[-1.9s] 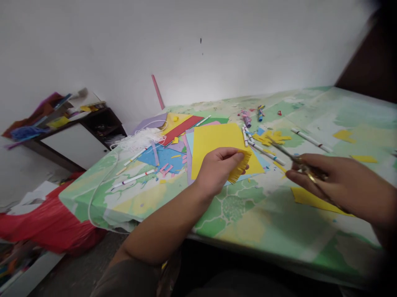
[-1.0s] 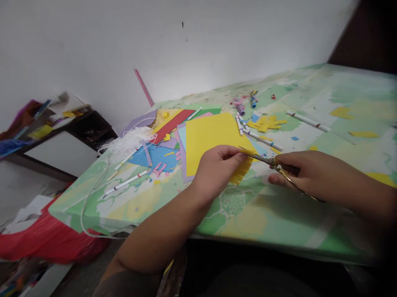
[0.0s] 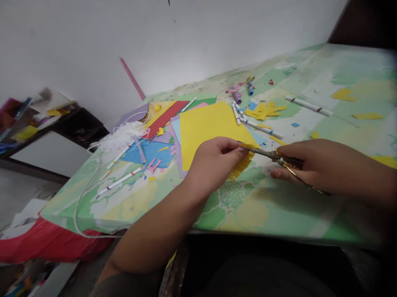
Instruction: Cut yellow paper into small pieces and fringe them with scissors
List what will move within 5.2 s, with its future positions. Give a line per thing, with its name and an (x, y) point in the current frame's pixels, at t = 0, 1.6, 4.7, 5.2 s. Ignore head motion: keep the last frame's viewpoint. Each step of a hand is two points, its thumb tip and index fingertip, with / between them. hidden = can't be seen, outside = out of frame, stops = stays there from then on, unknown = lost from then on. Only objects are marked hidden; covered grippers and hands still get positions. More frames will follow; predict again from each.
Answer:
gold-handled scissors: (279, 159) (294, 120) outside outside
fringed yellow paper piece: (242, 163) (262, 161) hidden hidden
left hand: (248, 151)/(248, 154) (264, 158)/(256, 138) unknown
right hand: (266, 173)/(283, 170) (264, 140)/(278, 136) (389, 141)/outside (382, 121)/outside

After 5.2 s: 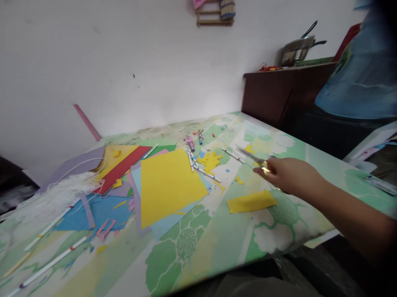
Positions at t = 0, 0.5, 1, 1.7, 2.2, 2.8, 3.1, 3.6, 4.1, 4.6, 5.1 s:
gold-handled scissors: (263, 164) (255, 194) (222, 170) (208, 190) (219, 183) (214, 187) (209, 199) (209, 203) (212, 202) stops
long yellow paper strip: (252, 201) (252, 201) (200, 176) (188, 194) (195, 207) (180, 188) (179, 192) (186, 203) (188, 202) stops
right hand: (254, 178)/(273, 183) (255, 203)/(261, 202) (204, 183)/(215, 180) (201, 200)/(210, 199) (203, 193)/(206, 189) (204, 195)/(213, 193) (200, 207)/(210, 207) (200, 212)/(210, 212) (202, 208)/(211, 209) (203, 214)/(211, 212) (206, 213)/(216, 213)

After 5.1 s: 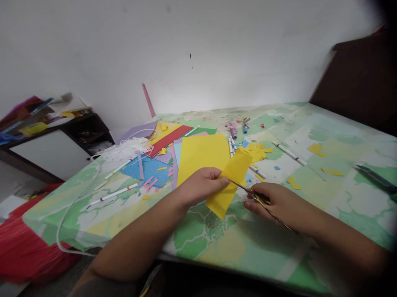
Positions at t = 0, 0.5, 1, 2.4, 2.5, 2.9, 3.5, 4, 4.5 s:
gold-handled scissors: (256, 196) (256, 198) (253, 197) (266, 168) (267, 172) (260, 185) (284, 172) (267, 178) (258, 186)
long yellow paper strip: (230, 183) (233, 186) (231, 188) (179, 204) (179, 204) hidden hidden hidden hidden
small yellow paper square: hidden hidden hidden (235, 214) (235, 215) (236, 214) (246, 182) (232, 157) (229, 156)
left hand: (232, 181)/(230, 186) (233, 184)/(231, 192) (234, 185)/(230, 192) (234, 221)/(227, 206) (235, 220)/(228, 211) (234, 220)/(228, 210) (246, 176)/(240, 168) (250, 162)/(245, 167) (242, 165)/(242, 167)
right hand: (245, 202)/(256, 207) (244, 205)/(259, 211) (242, 206)/(263, 211) (258, 175)/(274, 184) (256, 177)/(274, 185) (247, 192)/(263, 199) (256, 183)/(264, 184) (251, 183)/(260, 192) (243, 190)/(254, 197)

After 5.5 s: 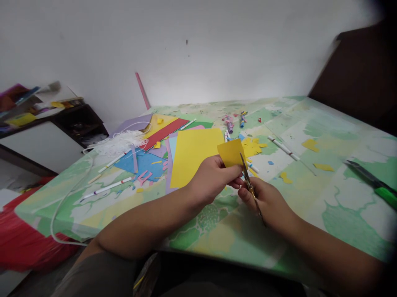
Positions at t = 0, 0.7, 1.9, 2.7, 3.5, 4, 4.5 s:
gold-handled scissors: (247, 179) (250, 179) (295, 170) (301, 154) (280, 158) (274, 162) (263, 174)
small yellow paper square: (231, 153) (235, 154) (290, 152) (258, 169) (246, 169) (234, 152) (252, 160)
left hand: (243, 169)/(244, 174) (245, 163)/(245, 172) (291, 166)/(289, 176) (257, 183)/(256, 180) (255, 177)/(246, 157) (242, 152)/(236, 158) (259, 162)/(255, 160)
right hand: (235, 187)/(242, 194) (235, 189)/(244, 198) (287, 175)/(265, 179) (266, 158)/(270, 156) (254, 170)/(259, 166) (254, 165)/(257, 168) (246, 177)/(251, 177)

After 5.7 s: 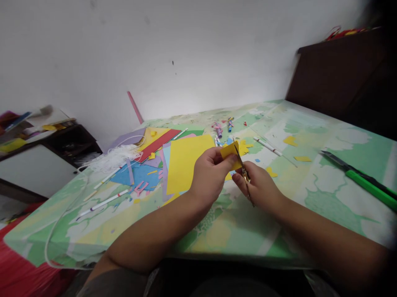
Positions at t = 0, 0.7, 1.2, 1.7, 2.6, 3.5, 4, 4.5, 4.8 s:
gold-handled scissors: (244, 172) (244, 170) (244, 169) (246, 170) (260, 156) (240, 169) (248, 161) (241, 173) (243, 173)
small yellow paper square: (231, 155) (230, 155) (227, 155) (232, 158) (225, 162) (216, 183) (220, 174) (215, 175) (215, 177)
left hand: (237, 155)/(234, 152) (237, 154)/(233, 152) (236, 154)/(233, 152) (239, 155)/(239, 157) (227, 159)/(228, 160) (216, 179)/(215, 182) (224, 175)/(224, 177) (220, 174)/(219, 175) (218, 171)/(220, 174)
right hand: (229, 173)/(240, 176) (230, 171)/(244, 179) (232, 172)/(247, 179) (231, 173)/(246, 180) (244, 155)/(243, 166) (223, 179)/(228, 180) (225, 174)/(232, 173) (228, 178)/(236, 180) (234, 181)/(247, 182)

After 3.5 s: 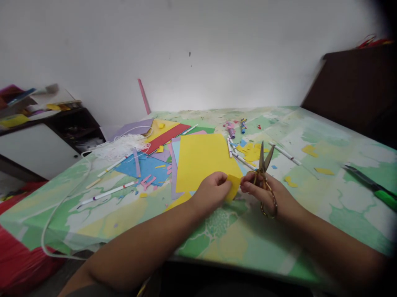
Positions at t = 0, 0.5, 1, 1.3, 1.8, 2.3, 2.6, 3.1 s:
gold-handled scissors: (262, 175) (274, 168) (263, 180) (263, 180) (255, 185) (254, 188) stops
small yellow paper square: (233, 186) (240, 178) (235, 179) (234, 181) (233, 183) (233, 188) stops
left hand: (233, 183)/(232, 186) (246, 180)/(244, 182) (242, 178)/(239, 179) (240, 175)/(239, 178) (242, 177)/(242, 178) (243, 182)/(243, 183) stops
right hand: (242, 183)/(246, 184) (246, 178)/(253, 178) (247, 183)/(255, 186) (252, 187)/(267, 190) (246, 195)/(263, 198) (245, 198)/(260, 200) (244, 199)/(261, 201) (243, 200)/(262, 203)

